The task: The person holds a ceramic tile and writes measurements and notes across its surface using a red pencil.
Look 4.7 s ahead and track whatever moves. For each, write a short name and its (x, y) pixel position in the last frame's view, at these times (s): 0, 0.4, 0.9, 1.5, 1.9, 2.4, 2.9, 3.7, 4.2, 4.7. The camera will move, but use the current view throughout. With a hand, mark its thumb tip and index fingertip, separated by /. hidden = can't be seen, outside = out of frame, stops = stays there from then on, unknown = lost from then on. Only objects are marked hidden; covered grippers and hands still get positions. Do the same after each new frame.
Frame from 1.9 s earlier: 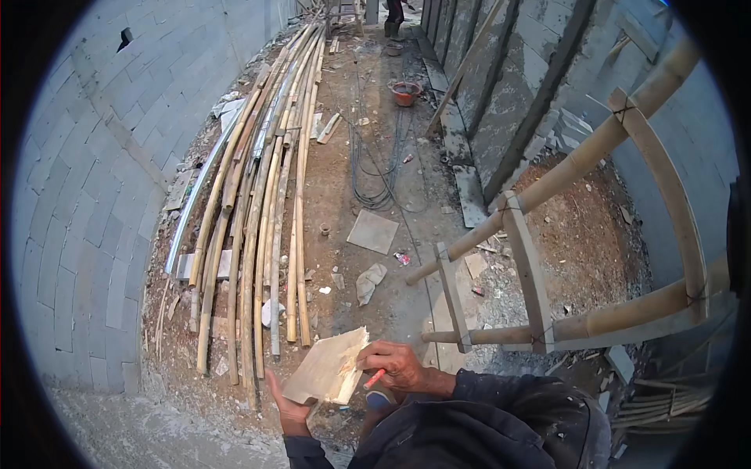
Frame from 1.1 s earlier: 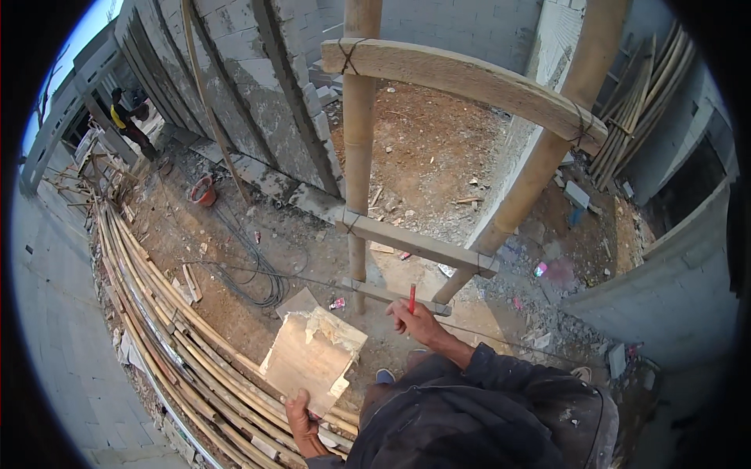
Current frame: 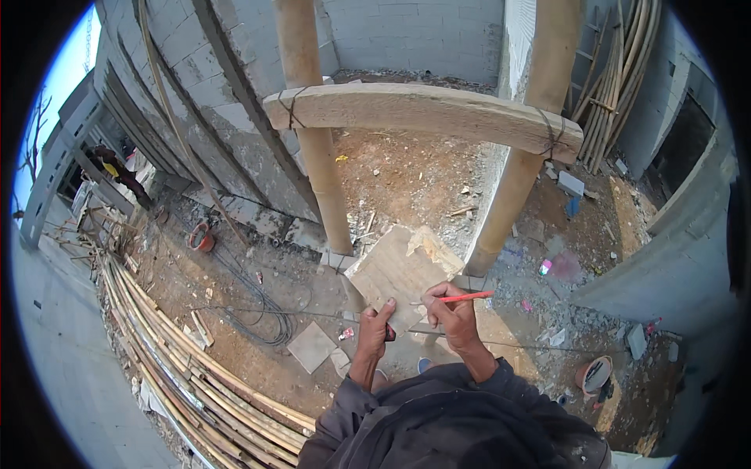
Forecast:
broken plywood piece: (402, 272) (399, 278) (396, 281) (390, 277) (384, 296) (488, 370) (582, 392) (615, 247) (628, 192) hidden
red pencil: (458, 298) (435, 271) (432, 268) (412, 269) (428, 317) (540, 377) (587, 407) (631, 260) (638, 193) (609, 150)
black and red tape measure: (388, 334) (391, 334) (386, 339) (372, 336) (343, 351) (436, 356) (503, 325) (569, 205) (554, 142) (553, 141)
left hand: (391, 304)/(393, 303) (397, 303)/(396, 317) (391, 309)/(392, 320) (377, 313)/(377, 315) (351, 332)/(347, 339) (446, 367)/(445, 362) (516, 303)/(512, 312) (570, 192)/(572, 195) (549, 133)/(551, 135) (544, 134)/(547, 136)
right hand: (426, 301)/(426, 303) (409, 272)/(410, 274) (407, 272)/(408, 276) (392, 276)/(394, 276) (419, 321)/(421, 318) (520, 380)/(526, 377) (580, 410)/(583, 410) (624, 259)/(626, 260) (636, 195)/(637, 196) (610, 152)/(611, 155)

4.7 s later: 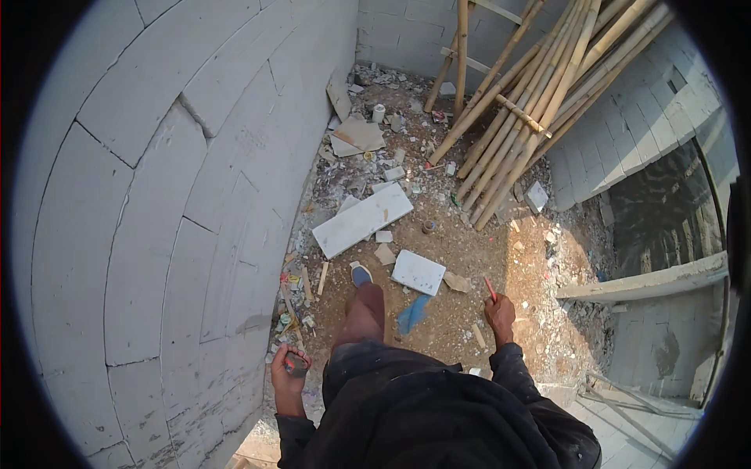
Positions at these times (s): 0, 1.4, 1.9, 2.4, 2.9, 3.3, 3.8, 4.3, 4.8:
stained ceramic tile: (357, 134) (357, 134) (350, 138) (357, 201) (299, 380) (280, 448) outside outside outside
broken plywood piece: hidden hidden (368, 124) hidden hidden hidden hidden hidden outside
red pencil: (490, 290) (384, 131) (372, 124) (368, 169) (310, 326) (286, 425) outside outside outside
black and red tape measure: (296, 365) hidden hidden (393, 208) (374, 369) outside outside outside outside
left hand: (281, 343)/(286, 349) (362, 219)/(358, 223) (348, 239)/(350, 242) (374, 208)/(382, 203) (357, 364)/(359, 362) (353, 458)/outside outside outside outside
right hand: (489, 300)/(492, 300) (386, 133)/(388, 134) (367, 133)/(371, 133) (379, 179)/(380, 180) (327, 328)/(328, 325) (244, 442)/(262, 451) outside outside outside

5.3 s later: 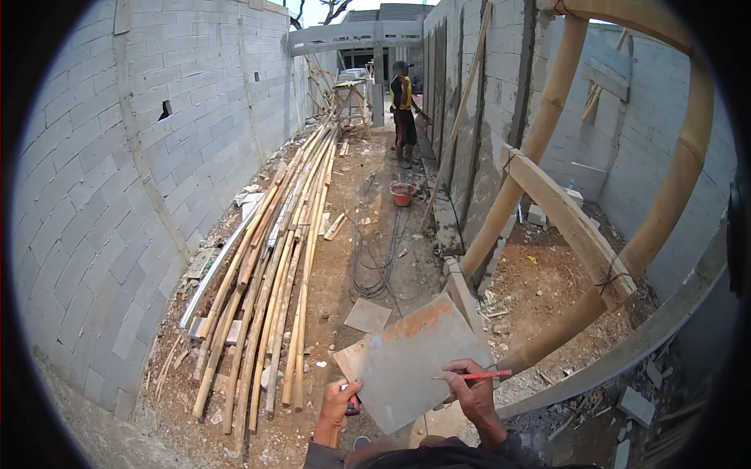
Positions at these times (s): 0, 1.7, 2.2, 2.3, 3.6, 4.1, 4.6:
stained ceramic tile: (420, 358) (492, 345) stops
red pencil: (476, 375) (490, 326) (481, 317) stops
black and red tape measure: (351, 405) (423, 322) stops
left hand: (359, 380)/(363, 383) (445, 316)/(439, 324) stops
right hand: (446, 379)/(445, 377) (477, 316)/(476, 316) (466, 308)/(467, 307) stops

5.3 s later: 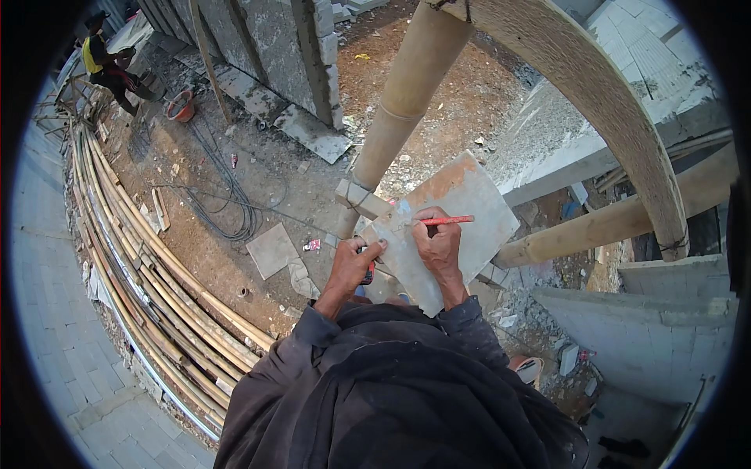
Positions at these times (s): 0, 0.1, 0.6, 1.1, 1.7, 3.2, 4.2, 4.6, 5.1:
right hand: (417, 225)/(417, 223) (417, 222)/(416, 220) (419, 222)/(419, 219) (420, 217)/(419, 213) (426, 219)/(425, 216) (419, 219)/(420, 215) (432, 215)/(431, 212) (432, 215)/(432, 213) (438, 213)/(438, 209)

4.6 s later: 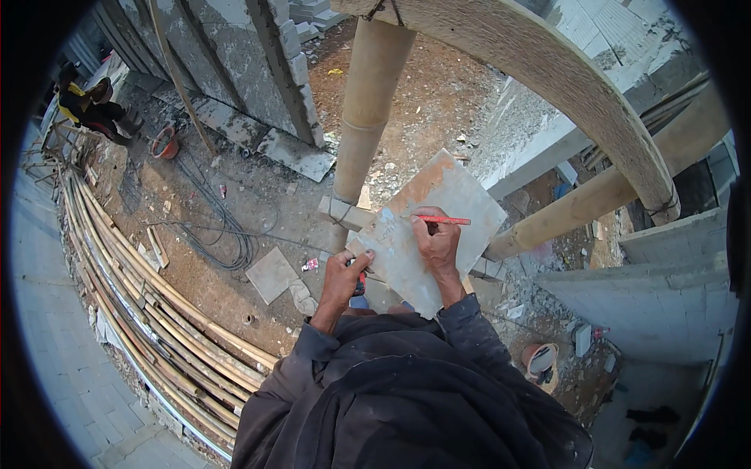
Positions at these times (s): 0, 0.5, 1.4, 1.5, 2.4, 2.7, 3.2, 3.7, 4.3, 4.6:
red pencil: (441, 219) (443, 217) (430, 247) (432, 247) (431, 245) (431, 245) (433, 245) (427, 248) stops
right hand: (416, 219)/(416, 217) (422, 216)/(422, 212) (406, 248)/(404, 246) stops

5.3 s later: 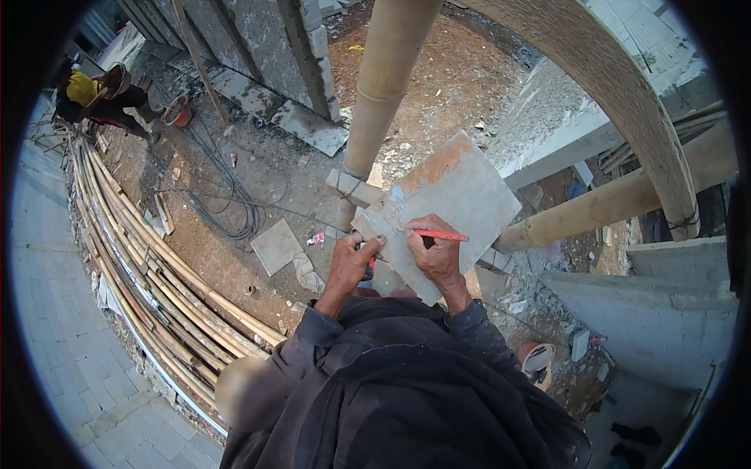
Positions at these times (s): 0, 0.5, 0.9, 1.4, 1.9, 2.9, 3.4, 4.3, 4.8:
red pencil: (437, 234) (439, 232) (442, 229) (441, 228) (440, 229) (460, 217) (445, 245) stops
right hand: (414, 233)/(412, 228) (416, 230)/(414, 226) (418, 229)/(417, 226) (418, 227)/(417, 224) (415, 227)/(415, 221) (433, 214)/(432, 210) (417, 244)/(416, 241) stops

